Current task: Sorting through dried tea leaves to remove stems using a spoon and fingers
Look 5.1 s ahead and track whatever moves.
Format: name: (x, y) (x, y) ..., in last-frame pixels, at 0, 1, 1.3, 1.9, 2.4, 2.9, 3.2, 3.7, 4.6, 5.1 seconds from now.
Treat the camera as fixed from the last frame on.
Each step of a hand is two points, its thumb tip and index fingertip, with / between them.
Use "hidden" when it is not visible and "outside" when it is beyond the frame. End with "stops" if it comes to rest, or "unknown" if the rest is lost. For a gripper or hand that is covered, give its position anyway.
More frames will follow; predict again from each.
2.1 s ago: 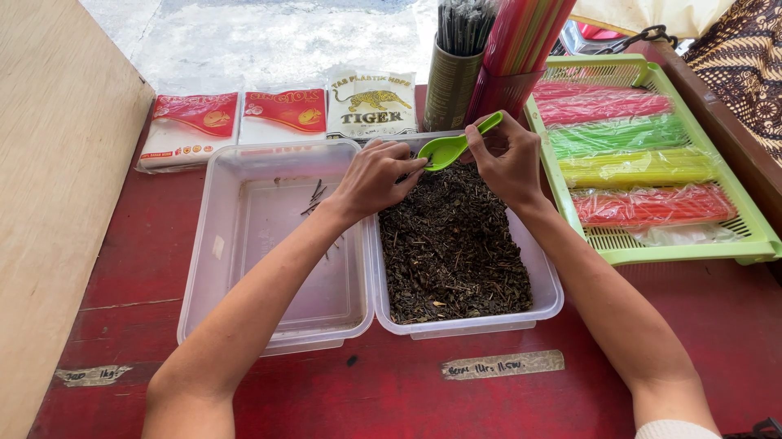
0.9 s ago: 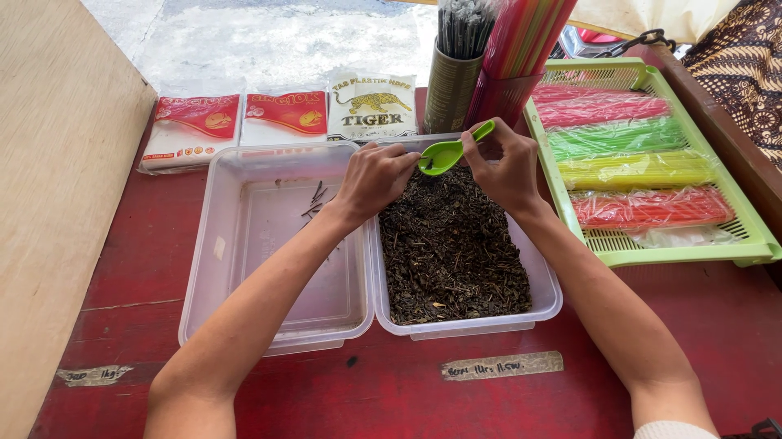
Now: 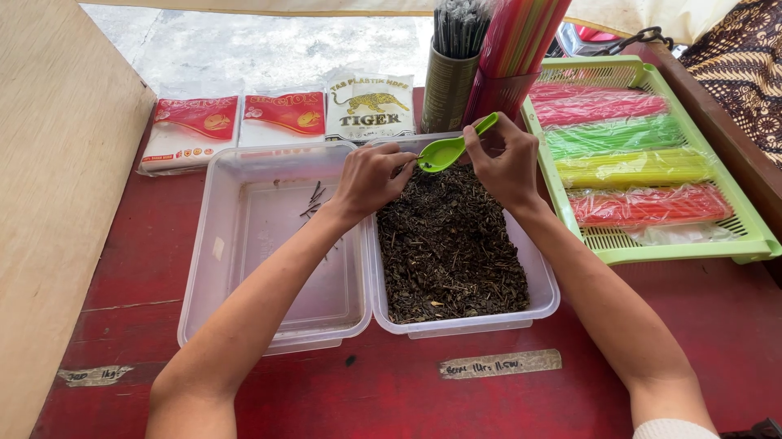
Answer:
green plastic spoon: (455, 145) (445, 159) (444, 159) (445, 156) (439, 148) (430, 165) (433, 179) (420, 235) (449, 169) (470, 145)
thin dried tea stem: (419, 159) (406, 154) (378, 153) (335, 194) (339, 195) hidden hidden hidden hidden hidden
left hand: (415, 163)/(415, 162) (406, 159)/(408, 153) (376, 160)/(380, 154) (333, 197)/(335, 195) (378, 142)/(380, 135) (409, 144)/(415, 139) (416, 152)/(419, 148) (407, 141)/(413, 138) stops
right hand: (468, 127)/(470, 132) (452, 141)/(455, 147) (450, 140)/(452, 147) (452, 136)/(455, 143) (446, 143)/(452, 142) (456, 169)/(429, 159) (456, 180)/(428, 171) (421, 241)/(405, 231) (451, 177)/(445, 164) (480, 152)/(475, 145)

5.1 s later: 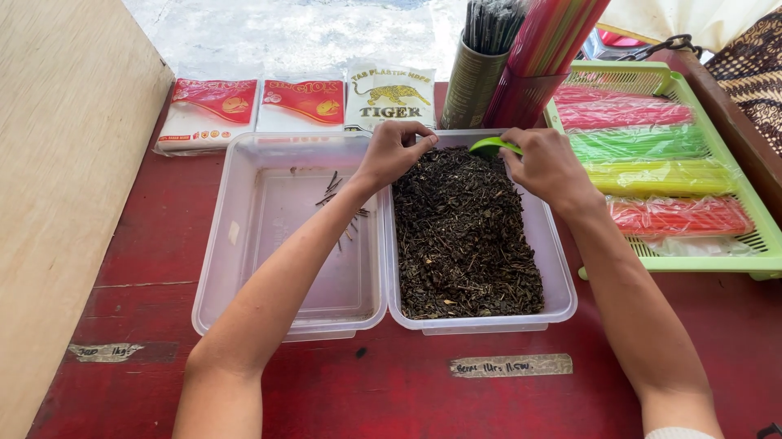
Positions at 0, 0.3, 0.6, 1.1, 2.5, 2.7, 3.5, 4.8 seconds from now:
green plastic spoon: (495, 144) (477, 156) (465, 167) (474, 135) (520, 164) (511, 194) (516, 178) (513, 182)
left hand: (432, 141)/(437, 139) (434, 142)/(438, 140) (442, 156)/(451, 158) (425, 129)/(432, 131) (426, 136)/(433, 138) stops
right hand: (505, 152)/(500, 145) (485, 165)/(481, 161) (468, 171)/(460, 162) (474, 139)/(471, 132) (514, 145)/(530, 159) (492, 175)/(505, 189) (510, 156)/(522, 166) (504, 157)/(516, 164)

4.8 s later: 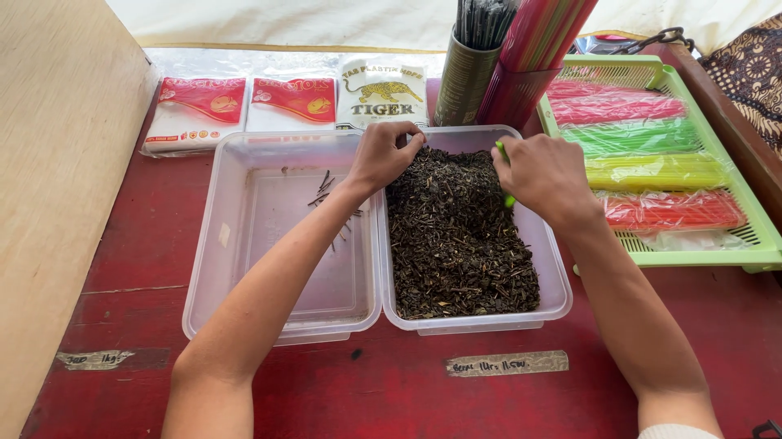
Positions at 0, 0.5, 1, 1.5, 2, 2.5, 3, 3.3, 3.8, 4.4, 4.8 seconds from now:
green plastic spoon: (506, 178) (468, 218) (467, 144) (501, 156) (468, 147) (465, 180) (434, 278) (451, 284) (441, 296) (409, 269) (442, 209)
right hand: (497, 153)/(509, 160) (460, 200)/(464, 220) (476, 127)/(470, 137) (507, 121)/(518, 153) (469, 144)/(465, 144) (471, 176)/(469, 185) (445, 270)/(427, 275) (472, 270)/(464, 278) (451, 297)/(455, 295) (432, 279)/(428, 269) (461, 226)/(460, 217)

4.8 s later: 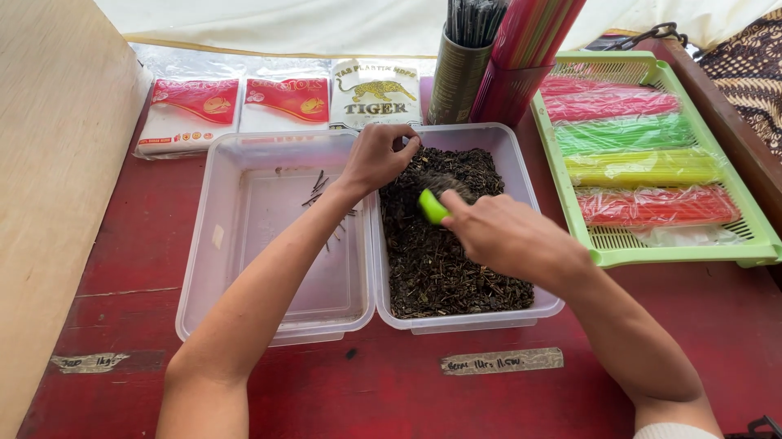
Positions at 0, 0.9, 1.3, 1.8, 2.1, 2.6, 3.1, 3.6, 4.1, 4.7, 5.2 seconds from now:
green plastic spoon: (434, 207) (402, 231) (411, 202) (460, 165) (437, 140) (438, 144) (440, 148) (481, 216) (469, 246) (480, 239) (495, 227)
left hand: (414, 136)/(421, 140) (408, 128)/(418, 131) (409, 128)/(417, 130) (407, 125)/(418, 128) (399, 112)/(411, 117) (386, 113)/(394, 123) (396, 120)/(401, 129) (402, 124)/(402, 136) (406, 132)/(411, 140) stops
right hand: (452, 224)/(452, 215) (417, 238)/(415, 226) (422, 206)/(427, 199) (465, 166)/(466, 158) (446, 144)/(434, 135) (392, 149)/(391, 151) (438, 143)/(433, 147) (479, 219)/(480, 213) (464, 243)/(473, 245) (482, 242)/(494, 238) (498, 231)/(521, 225)

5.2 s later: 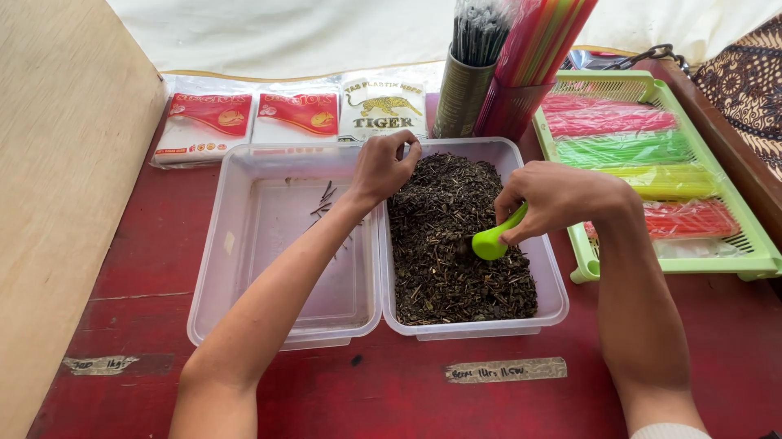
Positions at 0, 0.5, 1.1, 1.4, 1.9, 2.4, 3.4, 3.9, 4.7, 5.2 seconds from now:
green plastic spoon: (500, 235) (469, 212) (467, 202) (475, 219) (466, 290) (452, 225) (509, 192) (473, 191) (493, 153) (484, 146)
right hand: (503, 239)/(525, 234) (469, 218)/(477, 210) (466, 203)/(475, 200) (473, 215)/(498, 213) (472, 299)/(476, 285) (458, 230)/(468, 221) (506, 189)/(501, 198) (471, 189)/(467, 196) (496, 148)/(499, 140) (471, 151)/(484, 156)

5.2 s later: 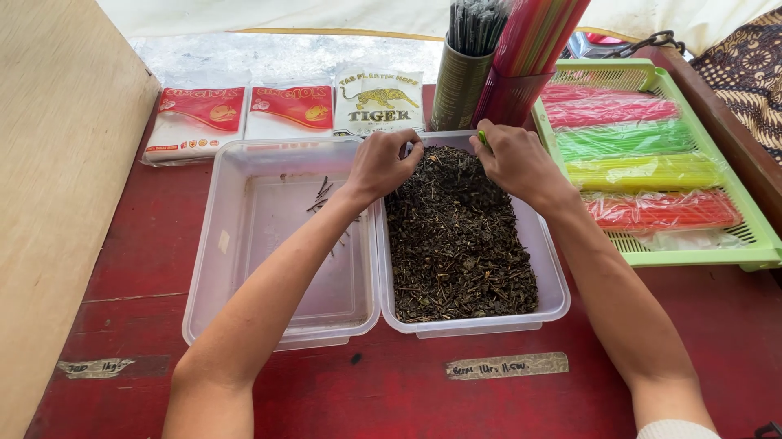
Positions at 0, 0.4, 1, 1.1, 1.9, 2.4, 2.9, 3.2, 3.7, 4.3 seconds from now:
green plastic spoon: (483, 138) (488, 165) (490, 207) (488, 194) (504, 153) (487, 183) (468, 147) (481, 142) (481, 170) (480, 164)
right hand: (470, 143)/(483, 148) (480, 143)/(487, 148) (473, 174)/(480, 191) (470, 163)/(475, 175) (497, 118)/(502, 116) (475, 144)/(473, 140) (466, 129)/(469, 127) (480, 118)/(481, 120) (489, 129)/(479, 131) (491, 127)/(481, 126)

